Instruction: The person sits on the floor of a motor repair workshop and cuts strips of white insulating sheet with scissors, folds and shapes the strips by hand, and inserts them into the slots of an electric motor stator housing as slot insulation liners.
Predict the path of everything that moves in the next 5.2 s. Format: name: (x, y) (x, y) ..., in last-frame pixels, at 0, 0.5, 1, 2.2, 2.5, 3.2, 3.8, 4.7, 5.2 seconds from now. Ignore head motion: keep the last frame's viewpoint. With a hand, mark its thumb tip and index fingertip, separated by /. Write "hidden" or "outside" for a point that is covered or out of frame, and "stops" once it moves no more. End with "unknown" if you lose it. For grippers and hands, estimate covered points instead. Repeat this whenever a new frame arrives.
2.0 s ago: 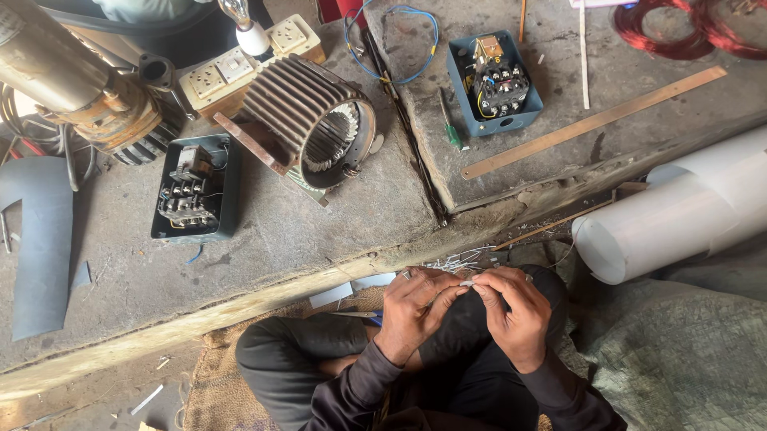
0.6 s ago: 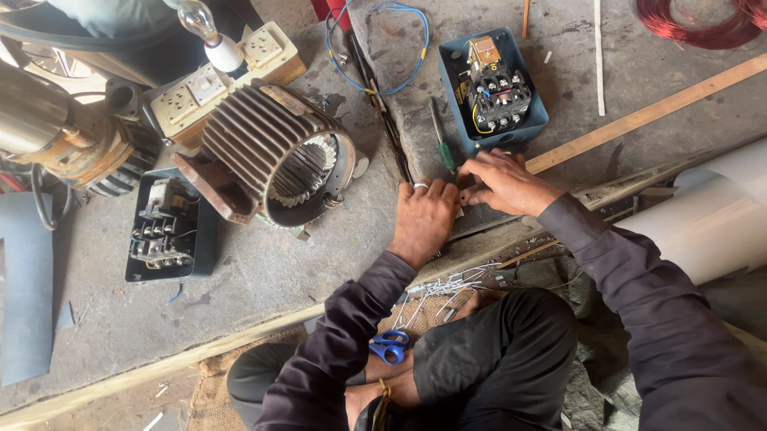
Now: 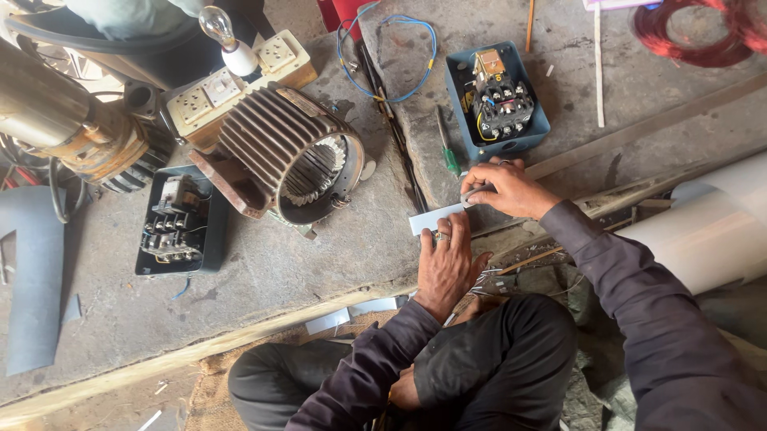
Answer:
white insulating strip: (436, 218) (438, 221) (440, 225) (438, 206) (453, 206) (439, 211) (441, 213) (462, 304) (440, 331)
long metal ruler: (641, 129) (636, 136) (636, 135) (640, 141) (637, 138) (630, 139) (630, 145) (560, 160) (560, 160)
left hand: (490, 252)/(459, 210) (493, 260)/(462, 217) (492, 260)/(462, 218) (492, 233)/(463, 184) (475, 237)/(456, 191) (472, 246)/(456, 203) (476, 246)/(458, 202) (450, 295)/(447, 283) (427, 346)/(425, 316)
right hand: (461, 203)/(459, 192) (467, 207)/(464, 199) (466, 202)/(461, 192) (445, 185)/(443, 175) (452, 193)/(447, 182) (469, 209)/(466, 202) (471, 214)/(467, 205) (470, 289)/(473, 281) (424, 346)/(418, 329)

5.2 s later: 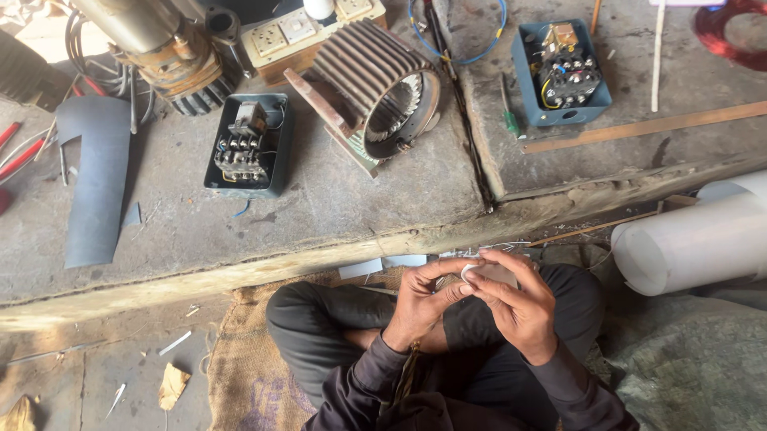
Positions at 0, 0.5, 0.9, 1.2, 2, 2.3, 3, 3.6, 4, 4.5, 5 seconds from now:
white insulating strip: (489, 275) (469, 278) (452, 258) (436, 175) (430, 149) (427, 150) (427, 152) (434, 152) (426, 212) (442, 259) (449, 273)
left hand: (471, 290)/(473, 263) (448, 290)/(450, 268) (426, 258)/(423, 248) (365, 195)/(363, 189) (348, 188)/(348, 183) (349, 188)/(348, 183) (353, 190)/(353, 183) (354, 189)/(355, 183) (393, 225)/(387, 208) (419, 265)/(418, 248) (422, 270)/(418, 260)
right hand: (473, 287)/(472, 268) (459, 285)/(463, 263) (432, 256)/(434, 245) (431, 174)/(434, 166) (421, 140)/(419, 135) (420, 139)/(420, 135) (418, 151)/(421, 134) (426, 148)/(428, 138) (419, 214)/(421, 200) (430, 257)/(433, 248) (436, 278)/(438, 258)

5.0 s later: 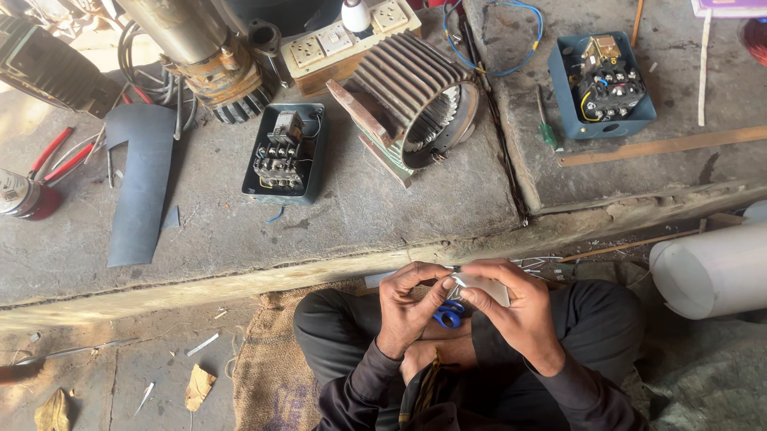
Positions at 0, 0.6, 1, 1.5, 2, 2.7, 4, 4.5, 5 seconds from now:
white insulating strip: (481, 286) (480, 283) (468, 277) (472, 289) (479, 288) (467, 208) (468, 153) (469, 158) (467, 160)
left hand: (452, 282)/(449, 272) (453, 283)/(455, 272) (450, 285)/(452, 268) (453, 285)/(451, 276) (452, 285)/(453, 278) (410, 235)/(414, 229) (394, 215)/(389, 203) stops
right hand: (467, 291)/(469, 270) (465, 281)/(469, 271) (460, 281)/(465, 259) (459, 286)/(463, 274) (465, 283)/(468, 273) (465, 204)/(467, 200) (459, 147)/(461, 141) (461, 151)/(465, 146) (462, 153)/(463, 145)

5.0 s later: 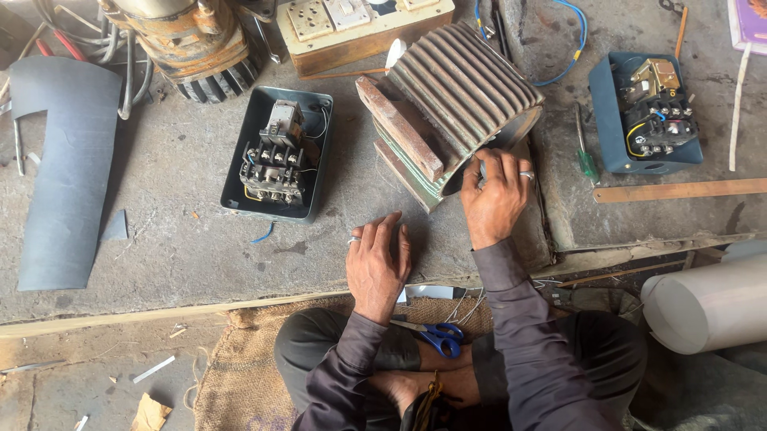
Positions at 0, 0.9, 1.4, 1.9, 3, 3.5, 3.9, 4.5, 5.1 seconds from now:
right hand: (478, 162)/(481, 153) (478, 159)/(484, 152) (480, 157)/(485, 152) (481, 157)/(487, 151) (477, 157)/(493, 149) (475, 177)/(485, 156) (473, 165)/(480, 154) (468, 173)/(484, 151) (464, 177)/(475, 159)

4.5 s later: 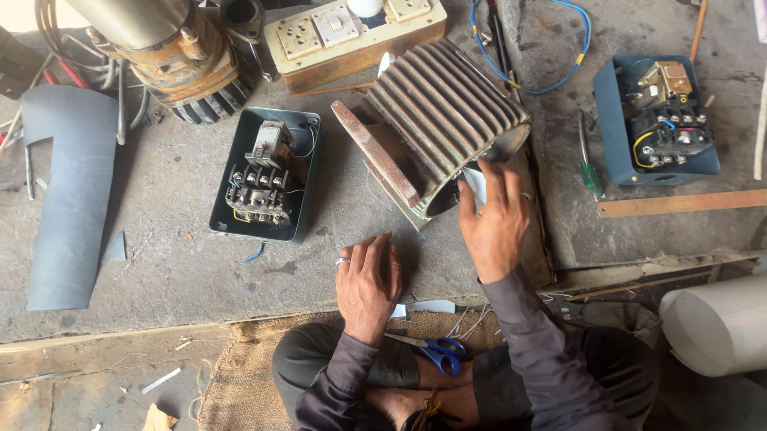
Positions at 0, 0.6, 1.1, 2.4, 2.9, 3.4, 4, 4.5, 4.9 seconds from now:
white insulating strip: (475, 184) (471, 184) (468, 180) (475, 180) (479, 193) (516, 210) (485, 251) stops
green-handled screwdriver: (586, 162) (586, 162) (586, 162) (586, 162) (586, 162) (586, 162) (586, 162) (580, 178) (526, 250)
finned motor stator housing: (436, 128) (436, 128) (436, 128) (436, 128) (436, 128) (436, 128) (436, 128) (414, 129) (411, 142)
left hand: (393, 249)/(387, 233) (392, 251)/(386, 235) (393, 251)/(386, 235) (415, 327)/(418, 304) outside outside (424, 429)/(457, 397) (302, 130)/(323, 105) (320, 117)/(355, 102)
right hand: (466, 185)/(482, 162) (463, 189)/(474, 170) (464, 188)/(471, 169) (486, 194)/(489, 184) (485, 180)/(490, 173) (532, 212)/(533, 210) (564, 210)/(585, 194) (570, 194)/(587, 175) (531, 271)/(528, 249)

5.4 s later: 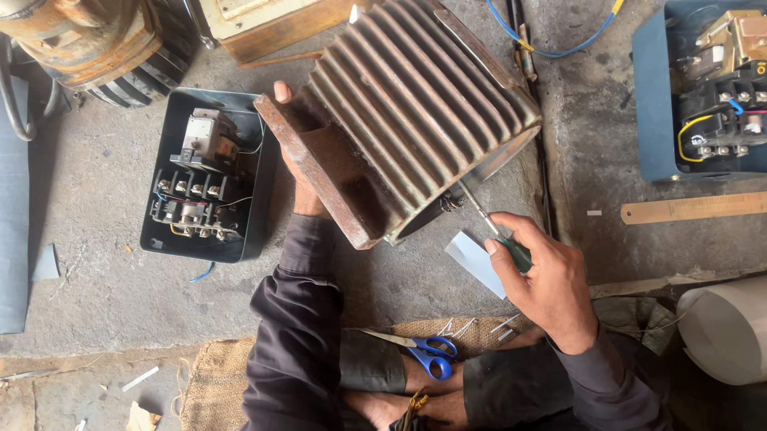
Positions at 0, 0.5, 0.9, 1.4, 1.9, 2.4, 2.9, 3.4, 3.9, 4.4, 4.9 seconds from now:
green-handled screwdriver: (497, 231) (495, 222) (490, 211) (482, 205) (476, 201) (475, 200) (474, 203) (481, 216) (475, 220) (484, 215) (482, 204)
finned motor stator housing: (407, 117) (418, 119) (421, 123) (425, 123) (413, 120) (418, 120) (421, 121) (423, 118) stops
left hand: (276, 96)/(334, 70) (283, 99)/(334, 80) (292, 100)/(335, 89) (437, 4)/outside outside/(429, 8) outside/(429, 6) (469, 5)/(438, 3) outside/(437, 1) (472, 0)/(440, 5) (476, 3)/(442, 5) outside/(445, 2)
right hand: (493, 242)/(497, 215) (484, 228)/(492, 206) (484, 219)/(474, 211) (472, 220)/(468, 197) (463, 202)/(462, 205) (462, 202)/(461, 201) (480, 209)/(471, 216) (474, 225)/(476, 214) (484, 211)/(473, 235) (489, 203)/(482, 221) (480, 216)/(477, 201)

